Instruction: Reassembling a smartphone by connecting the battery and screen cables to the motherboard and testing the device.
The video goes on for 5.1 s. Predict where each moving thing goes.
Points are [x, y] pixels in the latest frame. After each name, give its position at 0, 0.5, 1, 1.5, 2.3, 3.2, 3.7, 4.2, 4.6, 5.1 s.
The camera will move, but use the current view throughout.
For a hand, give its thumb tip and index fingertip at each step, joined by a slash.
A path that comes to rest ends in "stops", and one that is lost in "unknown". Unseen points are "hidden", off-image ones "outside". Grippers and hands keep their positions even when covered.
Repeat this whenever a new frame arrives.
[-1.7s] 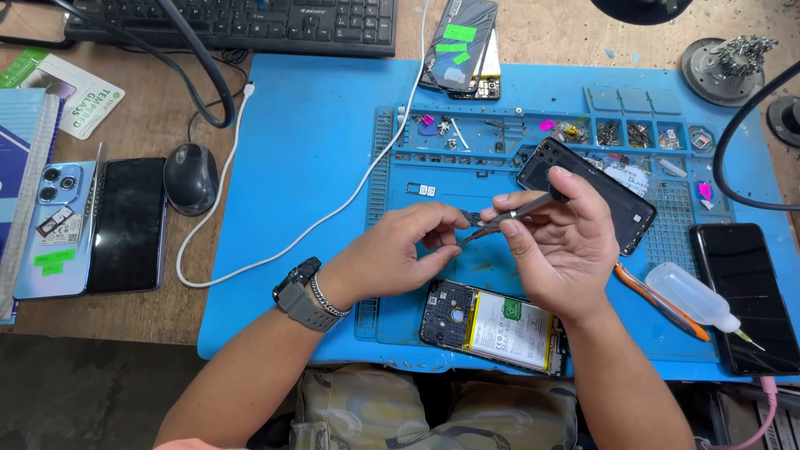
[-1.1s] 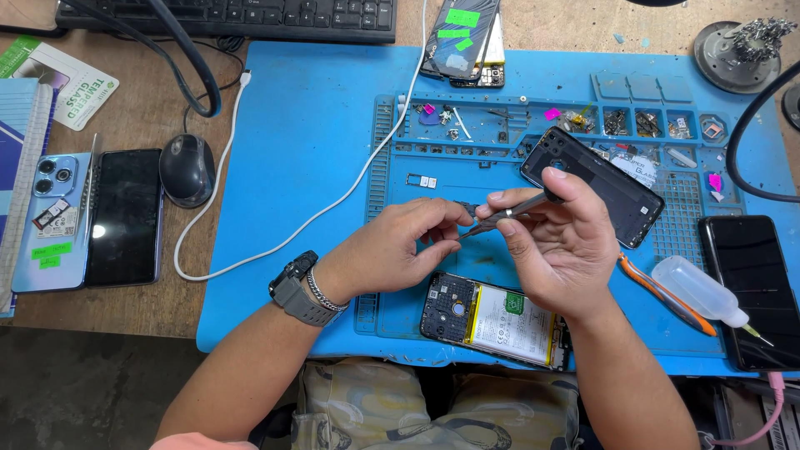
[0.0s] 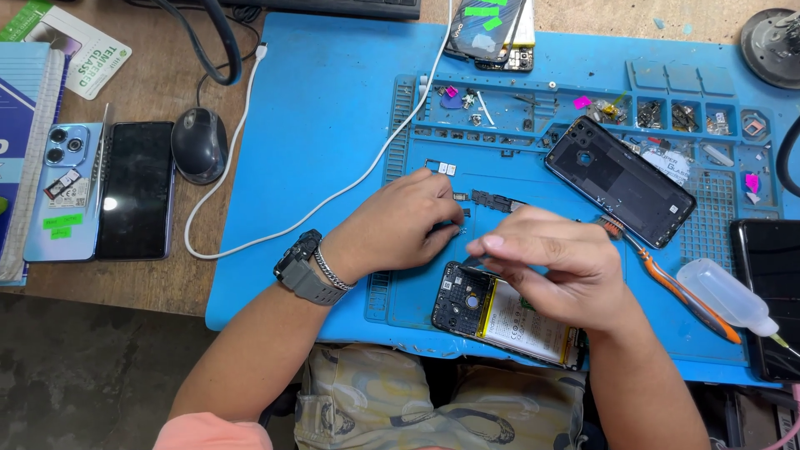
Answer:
black precision screwdriver: [480, 260] [474, 261] [473, 248] [538, 187] [521, 203] [506, 236] [512, 231] [517, 226] [522, 222] [522, 220]
left hand: [452, 227]/[454, 225] [461, 217]/[459, 220] [459, 218]/[456, 227] [466, 234]/[488, 219] [464, 228]/[488, 207] [468, 233]/[464, 232] [467, 226]/[458, 226] [464, 226]/[479, 213] [471, 241]/[502, 223] [470, 245]/[492, 220]
right hand: [486, 264]/[478, 243] [478, 260]/[468, 240] [473, 258]/[463, 222] [532, 205]/[584, 144] [516, 220]/[557, 166] [509, 244]/[495, 209] [503, 264]/[500, 241] [514, 280]/[497, 255] [527, 236]/[544, 191] [519, 232]/[543, 185]

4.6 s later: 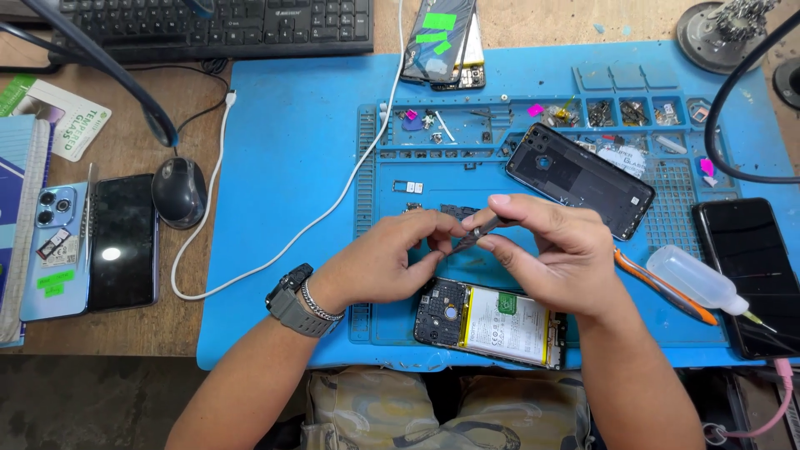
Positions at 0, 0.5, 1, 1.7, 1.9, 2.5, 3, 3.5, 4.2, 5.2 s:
black precision screwdriver: [478, 233] [479, 230] [469, 236] [469, 263] [470, 263] hidden hidden hidden [473, 261] [489, 208]
left hand: [441, 254]/[467, 234] [442, 258]/[460, 232] [439, 260]/[462, 228] [422, 248]/[432, 235] [424, 247]/[431, 236] [439, 248]/[435, 244] [438, 246]/[428, 253] [438, 255]/[439, 250] [439, 250]/[423, 257] [444, 260]/[461, 229]
right hand: [486, 245]/[492, 202] [480, 241]/[491, 196] [474, 245]/[477, 203] [473, 271]/[457, 239] [474, 270]/[456, 244] [469, 282]/[447, 267] [477, 301]/[453, 298] [481, 304]/[461, 299] [477, 269]/[461, 234] [489, 224]/[513, 165]

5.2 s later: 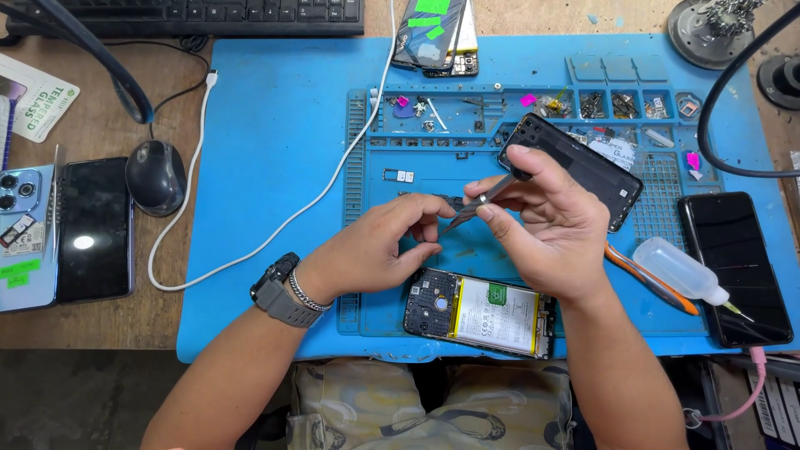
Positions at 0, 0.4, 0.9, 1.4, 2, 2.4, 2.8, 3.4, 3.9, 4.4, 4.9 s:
black precision screwdriver: [484, 198] [475, 210] [459, 293] [440, 308] [453, 365] [449, 351] [464, 289] [481, 218] [484, 188] stops
left hand: [436, 250]/[454, 218] [436, 248]/[450, 205] [414, 232]/[432, 215] [412, 247]/[427, 226] [415, 247]/[421, 235] [428, 238]/[417, 242] [428, 239]/[419, 240] [428, 231]/[422, 232] [431, 242]/[422, 241] [420, 238]/[420, 239] [415, 235]/[432, 236]
right hand: [483, 213]/[510, 153] [478, 225]/[501, 170] [468, 304]/[449, 261] [447, 315]/[424, 290] [482, 369]/[450, 404] [486, 361]/[451, 385] [472, 352]/[449, 385] [490, 232]/[509, 166] [486, 197]/[509, 137] stops

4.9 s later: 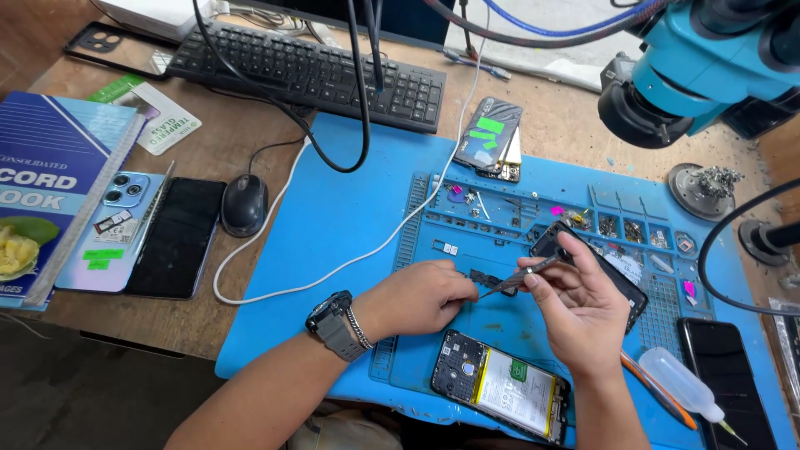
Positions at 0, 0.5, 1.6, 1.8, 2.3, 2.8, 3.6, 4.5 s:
black precision screwdriver: [525, 273] [526, 277] [519, 284] [493, 331] [468, 359] [458, 384] hidden [556, 276]
left hand: [458, 300]/[471, 304] [466, 303]/[483, 287] [453, 297]/[465, 293] [460, 317]/[460, 308] [459, 304]/[451, 306] [445, 295]/[458, 300] [469, 297]/[459, 302] [477, 305]/[499, 283]
right hand: [532, 281]/[558, 235] [533, 281]/[563, 239] [527, 291]/[554, 241] [500, 344]/[506, 294] [475, 370]/[476, 334] [483, 407]/[464, 400] [496, 438]/[465, 429] [552, 291]/[606, 252]

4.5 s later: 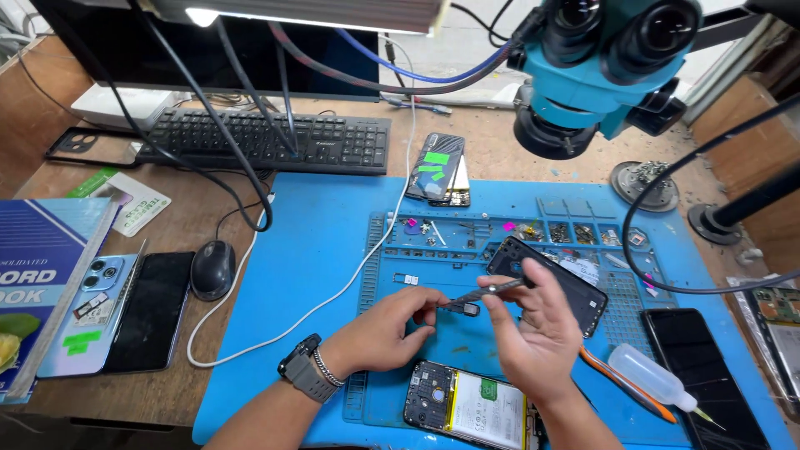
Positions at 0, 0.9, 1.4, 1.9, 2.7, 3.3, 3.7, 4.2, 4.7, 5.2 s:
black precision screwdriver: [489, 290] [456, 304] [457, 306] [453, 308] [466, 315] [440, 352] [437, 383] [445, 355] [452, 331] [457, 310]
left hand: [431, 329]/[450, 305] [432, 333]/[446, 307] [429, 334]/[444, 306] [429, 335]/[445, 308] [408, 302]/[421, 295] [411, 324]/[418, 321] [412, 324]/[419, 321] [427, 328]/[420, 332] [421, 313]/[418, 315] [429, 338]/[443, 327]
right hand: [489, 305]/[527, 260] [459, 316]/[472, 274] [459, 319]/[479, 274] [457, 320]/[471, 276] [466, 324]/[483, 271] [441, 361]/[427, 324] [463, 385]/[444, 377] [458, 395]/[439, 383] [458, 392]/[437, 390] [463, 320]/[475, 279]

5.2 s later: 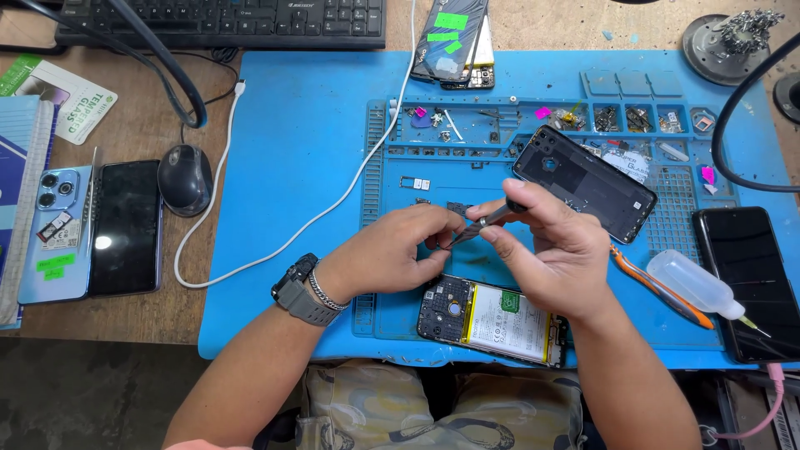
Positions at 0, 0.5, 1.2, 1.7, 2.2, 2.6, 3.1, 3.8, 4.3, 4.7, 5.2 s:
black precision screwdriver: [481, 222] [478, 227] [446, 276] [434, 295] [427, 304] [422, 308] [484, 229] [499, 201] [484, 212] [479, 220] [466, 252]
left hand: [443, 253]/[460, 240] [438, 253]/[464, 236] [412, 225]/[430, 224] [416, 230]/[428, 224] [418, 238]/[429, 228] [442, 252]/[435, 248] [440, 229]/[432, 237] [441, 249]/[444, 238] [439, 242]/[460, 216] [441, 247]/[461, 215] [427, 233]/[449, 223]
right hand: [487, 234]/[506, 183] [485, 238]/[499, 193] [449, 287]/[439, 246] [443, 302]/[430, 285] [443, 319]/[430, 292] [452, 316]/[429, 306] [491, 247]/[515, 183] [503, 209]/[536, 151] [486, 223]/[508, 170] [479, 230]/[497, 179] [468, 264]/[470, 210]

